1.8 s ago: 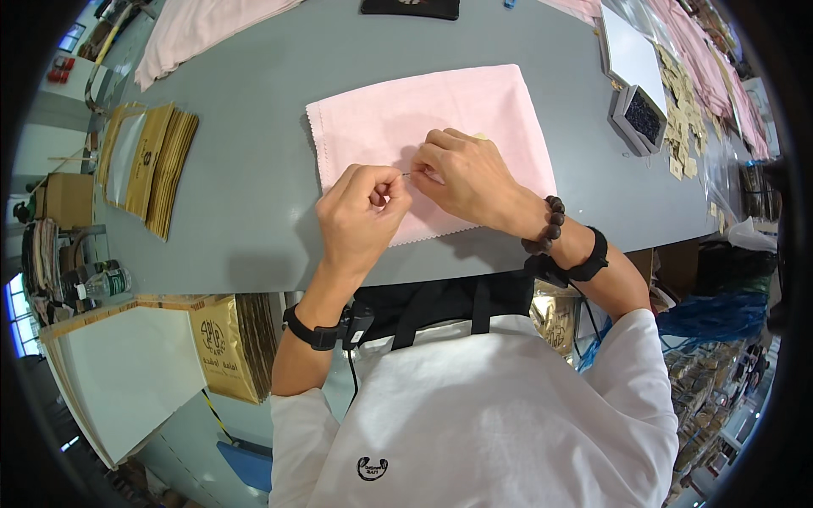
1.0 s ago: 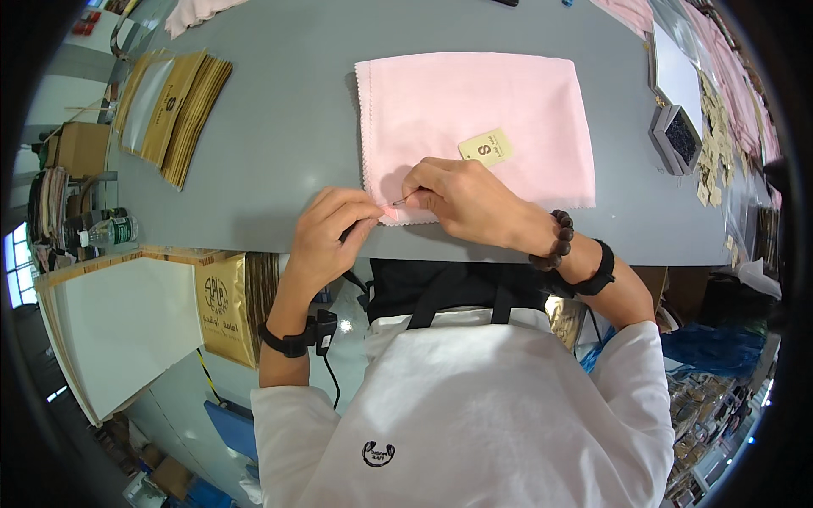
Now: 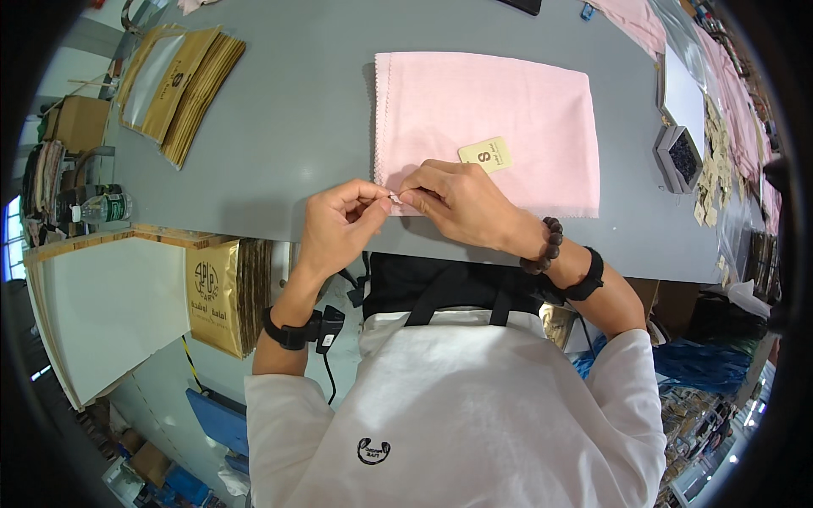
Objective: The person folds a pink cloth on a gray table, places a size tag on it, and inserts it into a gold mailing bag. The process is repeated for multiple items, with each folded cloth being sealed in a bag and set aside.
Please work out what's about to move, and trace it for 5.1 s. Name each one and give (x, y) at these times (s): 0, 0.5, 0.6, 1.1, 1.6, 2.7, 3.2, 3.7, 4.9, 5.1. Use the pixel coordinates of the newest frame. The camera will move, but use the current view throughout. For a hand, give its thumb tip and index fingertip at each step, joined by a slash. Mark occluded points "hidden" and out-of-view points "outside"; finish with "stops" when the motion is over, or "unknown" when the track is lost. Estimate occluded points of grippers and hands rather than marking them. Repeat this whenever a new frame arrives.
folded pink cloth: (486, 130) (486, 130) (486, 130) (486, 128) (499, 120) (552, 104) (529, 130) (507, 176) (495, 170) (496, 183)
beige size tag with string: (484, 155) (484, 155) (485, 156) (483, 156) (493, 152) hidden (527, 155) (494, 206) (455, 153) hidden
gold mailing bag with window: (168, 84) (168, 84) (168, 84) (168, 84) (162, 81) (300, 71) (325, 48) (362, 48) (349, 72) (350, 100)
left hand: (386, 202)/(388, 200) (380, 202)/(388, 204) (381, 203)/(389, 204) (379, 204)/(386, 206) (176, 117)/(169, 110) (327, 157)/(321, 147) (374, 105)/(362, 98) (395, 130)/(388, 124) (396, 161)/(388, 153) (405, 81)/(398, 77)
right hand: (411, 199)/(407, 190) (405, 209)/(400, 193) (405, 210)/(401, 192) (401, 209)/(396, 193) (416, 194)/(408, 186) (404, 90)/(411, 72) (481, 62)/(487, 54) (431, 123)/(438, 103) (379, 131)/(378, 98) (384, 155)/(376, 125)

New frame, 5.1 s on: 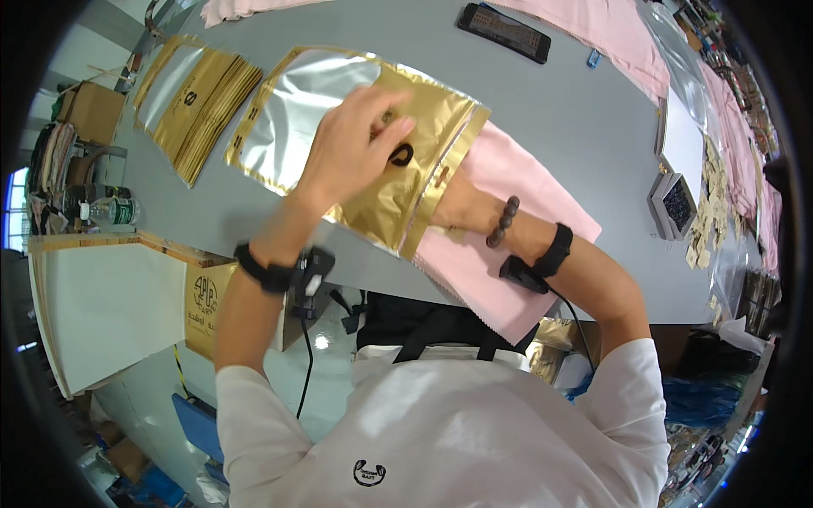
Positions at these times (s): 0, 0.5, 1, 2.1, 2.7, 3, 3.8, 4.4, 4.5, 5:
folded pink cloth: (489, 235) (476, 256) (454, 247) (453, 234) (448, 206) (443, 208) (387, 132) (415, 206) (408, 189) (403, 186)
beige size tag with string: hidden hidden hidden hidden hidden hidden (335, 89) (407, 140) (402, 126) (403, 115)
gold mailing bag with window: (358, 146) (384, 119) (374, 122) (360, 124) (372, 107) (372, 107) (396, 152) (410, 227) (403, 214) (390, 206)
left hand: (411, 130)/(405, 125) (444, 203)/(442, 167) (400, 223)/(400, 217) (397, 227)/(390, 225) (384, 257)/(379, 252) (405, 253)/(401, 234) (435, 272)/(426, 258) (396, 337)/(391, 326) (399, 346)/(396, 337) (411, 310)/(419, 310)
right hand: (387, 198)/(381, 169) (414, 213)/(409, 203) (380, 176)/(375, 163) (426, 184)/(416, 148) (486, 281)/(457, 245) (499, 257)/(467, 228) (435, 229)/(419, 211) (456, 336)/(462, 350) (451, 322)/(459, 340) (426, 316)/(432, 329)

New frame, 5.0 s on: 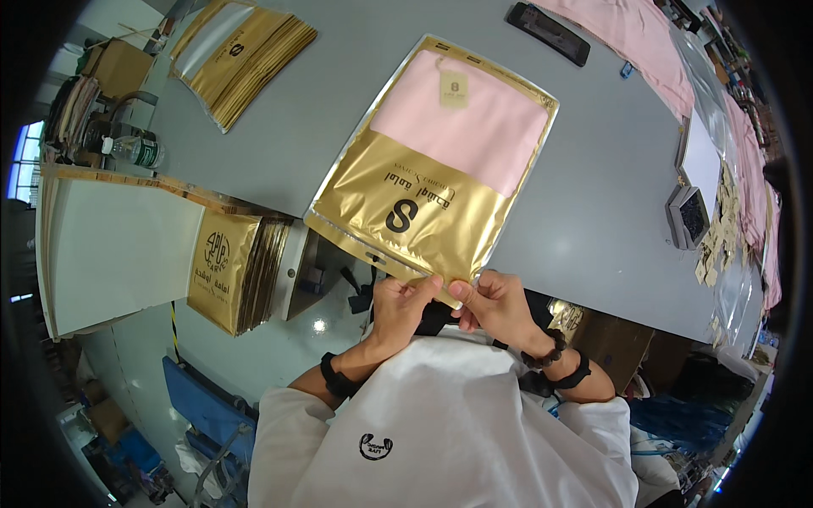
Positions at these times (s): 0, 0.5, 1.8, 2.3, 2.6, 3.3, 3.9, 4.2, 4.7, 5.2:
gold mailing bag with window: (434, 168) (435, 177) (282, 233) (221, 270) (214, 262) stops
large pink cloth: (622, 28) (622, 28) (622, 28) (622, 28) (622, 28) outside outside outside outside outside
left hand: (436, 279)/(444, 280) (386, 250)/(389, 247) (282, 276)/(290, 270) (234, 278)/(249, 271) (231, 265)/(241, 260) (361, 42)/(373, 57) (545, 6)/(538, 4) outside outside/(549, 1) outside
right hand: (452, 285)/(454, 301) (473, 291)/(475, 309) (494, 283)/(491, 263) (501, 277)/(499, 266) (545, 192)/(542, 185) (591, 26)/(591, 27) (615, 12)/(616, 15) (608, 22)/(612, 20) (614, 18)/(614, 8) (662, 74)/(660, 63)

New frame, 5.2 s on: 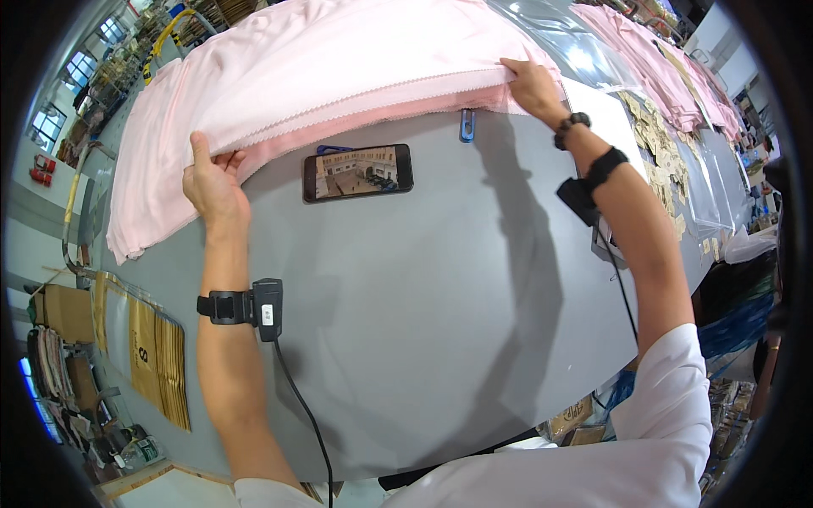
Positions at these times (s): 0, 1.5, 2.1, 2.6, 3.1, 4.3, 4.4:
large pink cloth: (343, 66) (259, 254) (502, 393) (387, 322) (355, 399) (368, 352) (367, 359)
left hand: (196, 130)/(219, 130) (227, 248)/(229, 229) (210, 316)/(208, 298) (30, 315)/(31, 287) unknown
right hand: (507, 78)/(498, 63) (487, 265)/(437, 239) unknown

